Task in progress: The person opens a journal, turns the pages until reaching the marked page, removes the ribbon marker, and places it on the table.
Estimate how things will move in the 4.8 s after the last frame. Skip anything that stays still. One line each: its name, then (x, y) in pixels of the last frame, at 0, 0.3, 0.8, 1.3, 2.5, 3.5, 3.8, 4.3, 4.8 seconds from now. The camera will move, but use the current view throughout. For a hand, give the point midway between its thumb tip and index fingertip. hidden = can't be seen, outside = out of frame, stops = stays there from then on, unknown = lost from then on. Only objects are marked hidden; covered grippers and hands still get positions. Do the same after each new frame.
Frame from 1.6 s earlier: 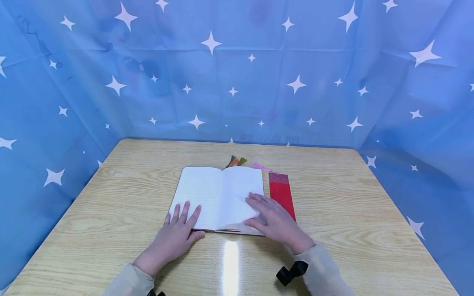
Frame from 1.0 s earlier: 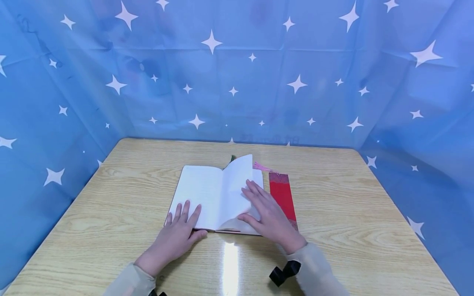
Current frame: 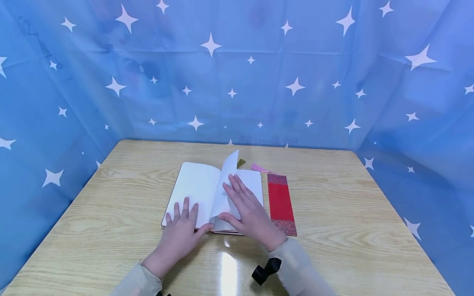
left hand: (210, 214) (207, 209) (201, 205) (195, 207) (199, 214) unknown
right hand: (228, 201) (227, 202) (226, 202) (231, 204) (249, 213) (256, 222) stops

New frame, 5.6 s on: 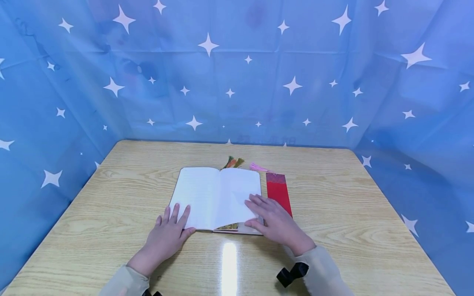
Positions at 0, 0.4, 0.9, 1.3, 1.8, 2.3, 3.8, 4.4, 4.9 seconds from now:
yellow bookmark with green tassel: (230, 227) (230, 227) (230, 227) (230, 227) (230, 227) (230, 227) (230, 227) (230, 227) (231, 199)
right hand: (251, 213) (250, 208) (245, 203) unknown

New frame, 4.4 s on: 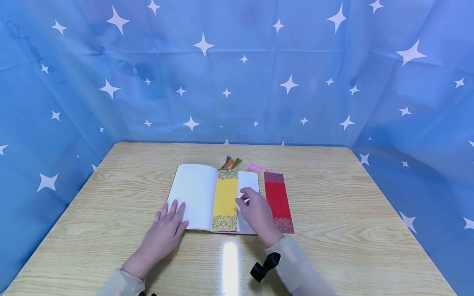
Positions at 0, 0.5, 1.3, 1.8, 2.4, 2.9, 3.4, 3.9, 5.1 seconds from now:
yellow bookmark with green tassel: (226, 201) (226, 200) (225, 200) (229, 196) (239, 186) (256, 178) (267, 177) (277, 180) (299, 190)
right hand: (243, 196) (244, 200) (241, 206) (245, 200) (256, 191) (272, 184) (283, 183) (294, 186) (318, 194)

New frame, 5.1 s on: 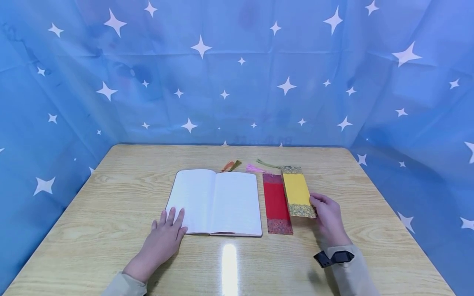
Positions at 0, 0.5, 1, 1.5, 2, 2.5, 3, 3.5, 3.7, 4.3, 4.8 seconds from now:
yellow bookmark with green tassel: (297, 191) (301, 199) stops
right hand: (316, 195) (321, 204) (322, 208) (321, 211) (310, 207) (287, 210) (267, 216) (259, 221) (257, 221) (256, 223) (254, 218)

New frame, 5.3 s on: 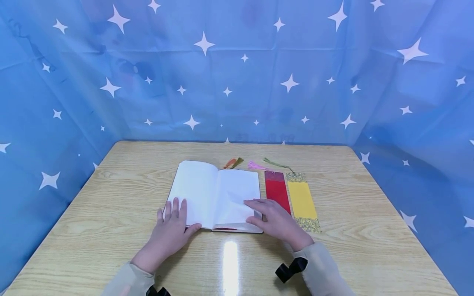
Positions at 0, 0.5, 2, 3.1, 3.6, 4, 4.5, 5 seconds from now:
left hand: (197, 212) (209, 210) (200, 205) (202, 211) (205, 216) unknown

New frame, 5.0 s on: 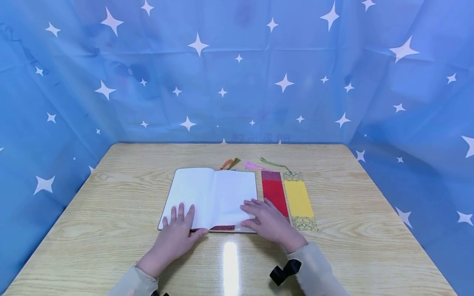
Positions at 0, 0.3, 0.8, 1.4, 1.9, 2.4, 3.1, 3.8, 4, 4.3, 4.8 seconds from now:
left hand: (206, 218) (207, 218) (208, 216) (210, 214) (213, 210) (205, 204) (200, 205) (202, 210) (201, 212) (202, 214) (201, 218)
right hand: (247, 216) (245, 216) (241, 212) (239, 206) (240, 203) (247, 197) (245, 202) (241, 202) stops

